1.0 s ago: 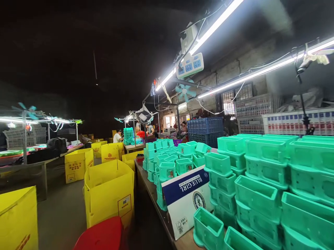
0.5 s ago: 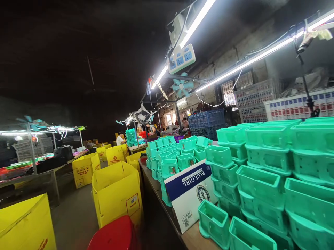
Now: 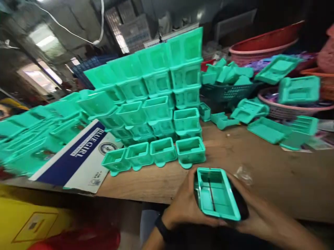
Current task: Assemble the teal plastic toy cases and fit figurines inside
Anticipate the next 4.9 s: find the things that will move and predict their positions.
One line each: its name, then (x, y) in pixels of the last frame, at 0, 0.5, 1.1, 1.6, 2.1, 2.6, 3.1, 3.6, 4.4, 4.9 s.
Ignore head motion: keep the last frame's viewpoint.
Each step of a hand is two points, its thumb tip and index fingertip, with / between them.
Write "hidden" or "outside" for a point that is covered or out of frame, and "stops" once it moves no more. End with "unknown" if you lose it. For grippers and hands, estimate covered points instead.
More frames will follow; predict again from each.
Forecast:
teal plastic toy case: (217, 194) (218, 194) (215, 193) (216, 193) (217, 194) (217, 192) (209, 195) (214, 203) (211, 197) (214, 196)
left hand: (236, 239)/(209, 169) (233, 232)/(207, 169) (229, 227)/(203, 168) (235, 231)/(202, 168) (235, 230)/(205, 169) (237, 235)/(202, 165) (226, 226)/(195, 182) (213, 233)/(198, 183) (218, 224)/(198, 183) (219, 221)/(199, 185)
right hand: (224, 216)/(219, 174) (225, 220)/(216, 164) (223, 225)/(210, 169) (223, 225)/(213, 164) (226, 219)/(212, 165) (217, 224)/(212, 169) (220, 210)/(225, 177) (214, 213)/(205, 176) (226, 171)/(206, 174) (226, 171)/(210, 177)

